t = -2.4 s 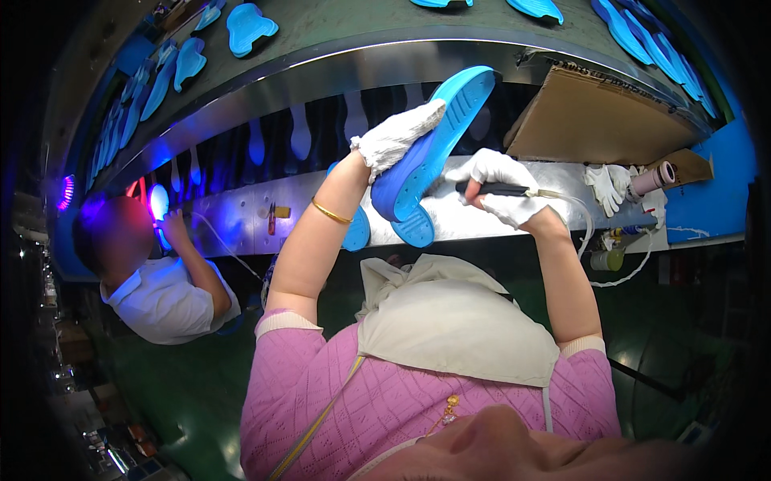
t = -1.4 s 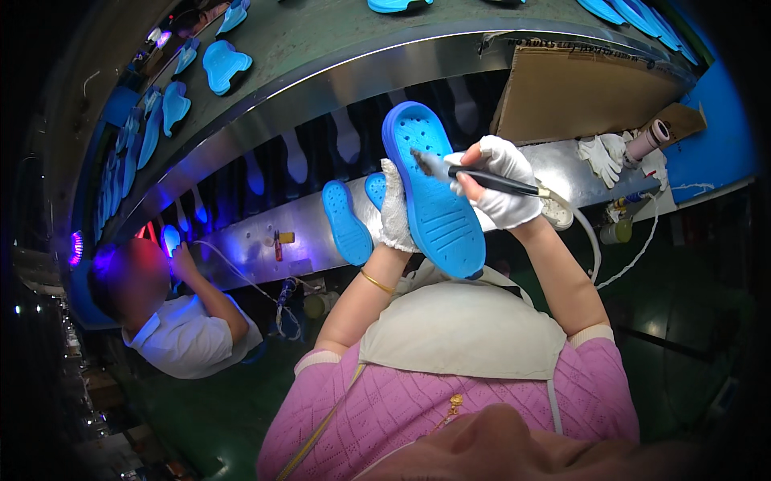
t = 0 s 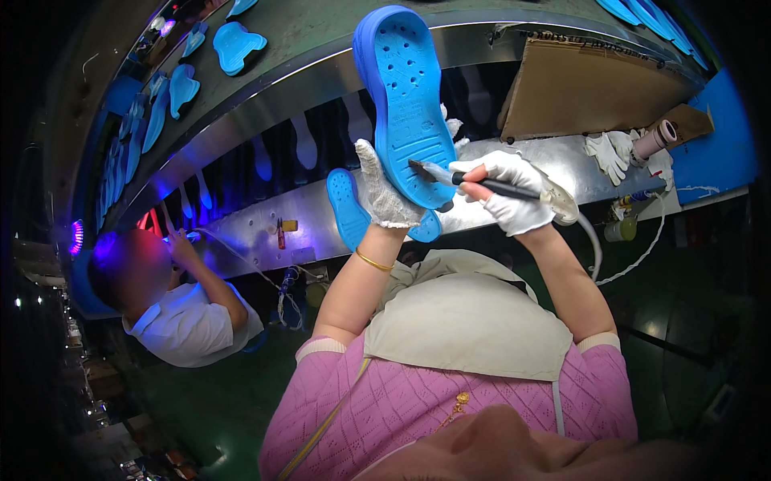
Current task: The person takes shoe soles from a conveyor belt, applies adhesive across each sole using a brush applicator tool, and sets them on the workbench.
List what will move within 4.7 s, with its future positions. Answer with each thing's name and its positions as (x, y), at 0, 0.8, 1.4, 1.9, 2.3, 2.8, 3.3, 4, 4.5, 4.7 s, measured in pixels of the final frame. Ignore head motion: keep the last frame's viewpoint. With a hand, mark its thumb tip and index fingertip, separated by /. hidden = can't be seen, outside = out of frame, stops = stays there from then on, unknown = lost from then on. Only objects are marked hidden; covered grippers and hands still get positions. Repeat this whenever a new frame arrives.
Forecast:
black brush applicator with hose: (479, 183) (482, 209) (474, 180) (482, 177) (476, 171) (524, 90) (530, 122) (496, 150) (494, 145) (484, 164)
blue shoe sole: (407, 108) (403, 99) (449, 141) (439, 111) (429, 120) (431, 145) (366, 36) outside stops
blue shoe sole: (237, 47) (237, 47) (237, 47) (237, 47) (237, 47) (237, 47) (237, 47) (235, 29) (309, 177) (383, 207)
left hand: (349, 141)/(418, 105) (343, 102)/(418, 91) (421, 102)/(439, 122) (386, 101)/(445, 109) (378, 118)/(442, 111) (384, 134)/(444, 134) (317, 38)/(397, 28) (270, 54)/(263, 49) (219, 92)/(253, 126) (319, 138)/(389, 125)
right hand: (462, 195)/(465, 182) (461, 224)/(462, 211) (457, 201)/(457, 195) (465, 188)/(467, 177) (450, 176)/(454, 162) (492, 94)/(496, 92) (509, 134)/(516, 122) (478, 159)/(484, 143) (476, 149)/(483, 135) (459, 167)/(469, 151)

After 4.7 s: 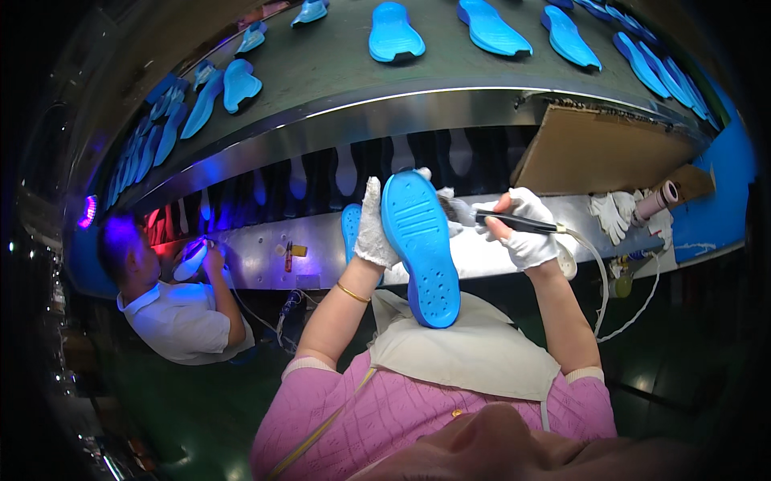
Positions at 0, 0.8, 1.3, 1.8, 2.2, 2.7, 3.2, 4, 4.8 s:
black brush applicator with hose: (506, 220) (480, 239) (492, 259) (479, 246) (482, 244) (481, 237) (505, 219) (504, 202) (476, 259)
blue shoe sole: (422, 248) (444, 240) (443, 248) (402, 192) (390, 171) (445, 162) (461, 180) (441, 229) (427, 203)
left hand: (366, 175)/(429, 174) (392, 180)/(450, 179) (417, 222)/(463, 227) (353, 196)/(437, 165) (336, 196)/(423, 146) (418, 145)/(466, 152) (470, 143)/(479, 159) (416, 203)/(455, 202) (380, 180)/(442, 171)
right hand: (484, 220)/(495, 207) (459, 244)/(465, 232) (480, 258)/(485, 254) (456, 259)/(460, 251) (464, 252)/(472, 238) (467, 250)/(471, 240) (480, 236)/(485, 228) (481, 203)/(492, 194) (458, 260)/(462, 247)

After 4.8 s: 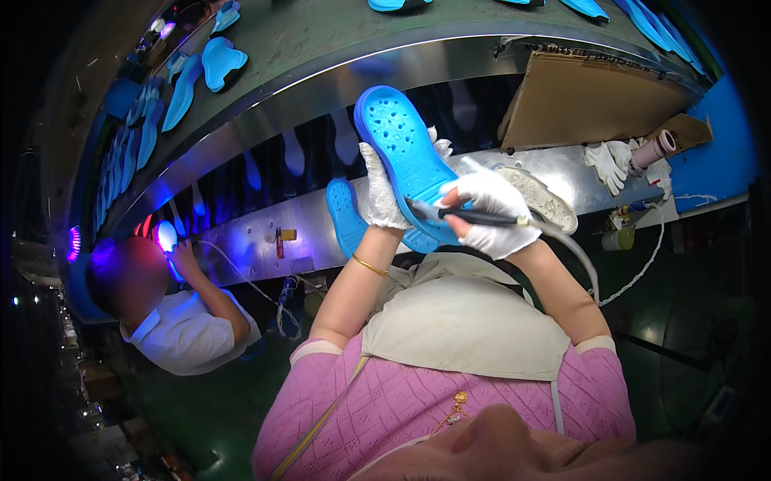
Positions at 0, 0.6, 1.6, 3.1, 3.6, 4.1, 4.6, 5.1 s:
black brush applicator with hose: (470, 216) (470, 212) (478, 224) (481, 191) (526, 105) (485, 149) (498, 148) (478, 155)
blue shoe sole: (410, 162) (419, 122) (416, 113) (435, 140) (430, 169) (361, 91) (284, 10) (284, 10)
blue shoe sole: (222, 63) (222, 63) (222, 63) (222, 63) (222, 63) (222, 63) (222, 63) (202, 71)
left hand: (358, 146)/(423, 129) (363, 145)/(435, 120) (355, 112)/(429, 105) (383, 134)/(447, 127) (378, 154)/(445, 152) (307, 84)/(388, 72) (316, 37)/(322, 31) (191, 100)/(187, 90)
right hand: (450, 220)/(453, 206) (460, 210)/(467, 201) (462, 239)/(464, 226) (451, 204)/(456, 194) (497, 108)/(502, 103) (474, 151)/(474, 146) (481, 156)/(490, 146) (459, 160)/(465, 146)

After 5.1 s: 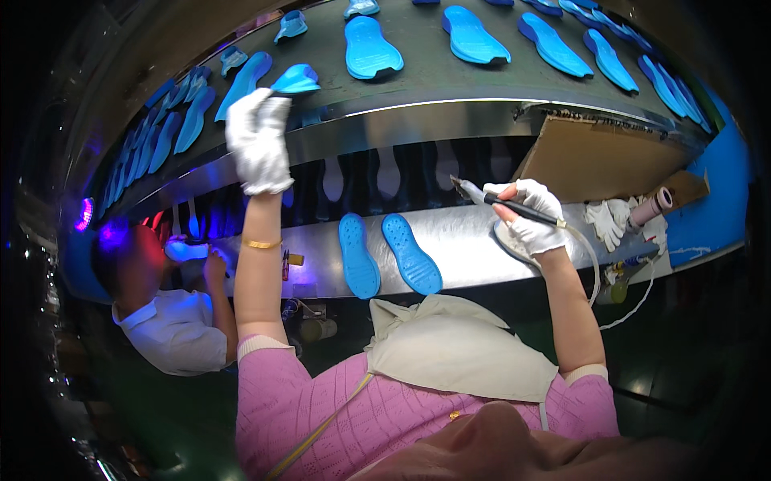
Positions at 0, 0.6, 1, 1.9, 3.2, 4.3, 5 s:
black brush applicator with hose: (508, 206) (513, 216) (491, 214) (497, 258) (485, 255) (513, 230) (498, 246)
blue shoe sole: (293, 81) (422, 261) (460, 250) (442, 262) (425, 183) (395, 181) (456, 244)
left hand: (272, 104)/(266, 93) (370, 188)/(441, 193) (403, 199)/(449, 193) (402, 231)/(454, 229) (369, 197)/(450, 167) (342, 161)/(403, 158) (406, 210)/(459, 205)
right hand: (492, 209)/(499, 197) (499, 214)/(503, 203) (470, 210)/(480, 202) (480, 265)/(486, 258) (470, 274)/(474, 262) (492, 241)/(500, 228) (477, 249)/(486, 235)

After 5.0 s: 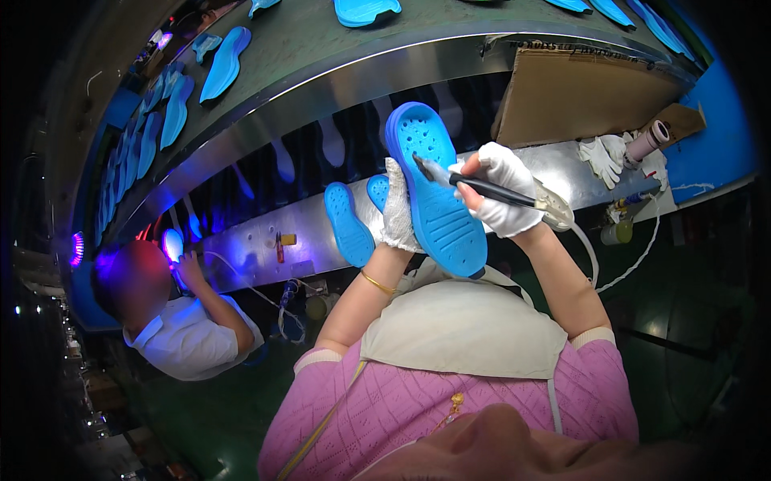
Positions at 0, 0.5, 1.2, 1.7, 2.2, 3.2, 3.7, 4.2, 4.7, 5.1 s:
black brush applicator with hose: (479, 185) (466, 229) (471, 220) (470, 204) (473, 225) (464, 184) (523, 121) (506, 157) (501, 135) (494, 152)
blue shoe sole: (436, 190) (410, 171) (414, 132) (392, 119) (390, 120) (410, 160) (430, 144) (406, 125) (290, 45) (279, 23)
left hand: (381, 164)/(436, 151) (358, 151)/(422, 137) (360, 152)/(430, 126) (336, 147)/(407, 112) (334, 121)/(408, 104) (415, 128)/(434, 148) (406, 118)/(454, 131) (382, 125)/(414, 123) (266, 55)/(340, 34) (287, 62)/(291, 48)
right hand: (459, 192)/(465, 176) (453, 232)/(452, 219) (456, 220)/(460, 216) (451, 213)/(453, 209) (459, 240)/(460, 228) (448, 209)/(446, 196) (506, 132)/(512, 120) (490, 159)/(490, 155) (483, 145)/(489, 135) (474, 163)/(479, 148)

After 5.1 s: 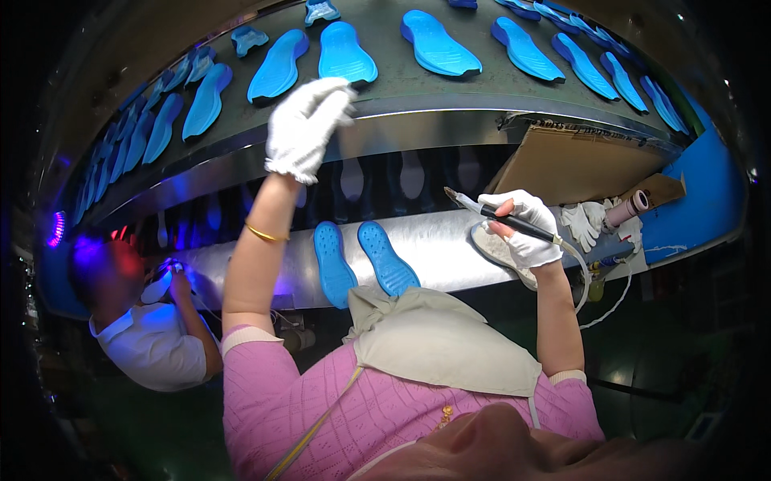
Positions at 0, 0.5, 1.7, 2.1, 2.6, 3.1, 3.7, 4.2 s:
black brush applicator with hose: (506, 219) (492, 217) (452, 255) (470, 272) (456, 285) (465, 265) (457, 271) (472, 243)
blue shoe sole: (277, 66) (259, 106) (420, 252) (418, 264) (394, 219) (368, 198) (423, 201) (422, 210)
left hand: (336, 97)/(340, 84) (191, 127)/(195, 111) (371, 204)/(423, 196) (369, 218)/(428, 217) (348, 220)/(424, 200) (307, 226)/(406, 176) (410, 180)/(432, 187) (426, 174)/(433, 190)
right hand: (487, 226)/(495, 214) (472, 219)/(481, 207) (438, 246)/(444, 240) (450, 278)/(456, 268) (438, 289)/(443, 280) (452, 277)/(456, 263) (444, 284)/(445, 277) (453, 259)/(457, 254)

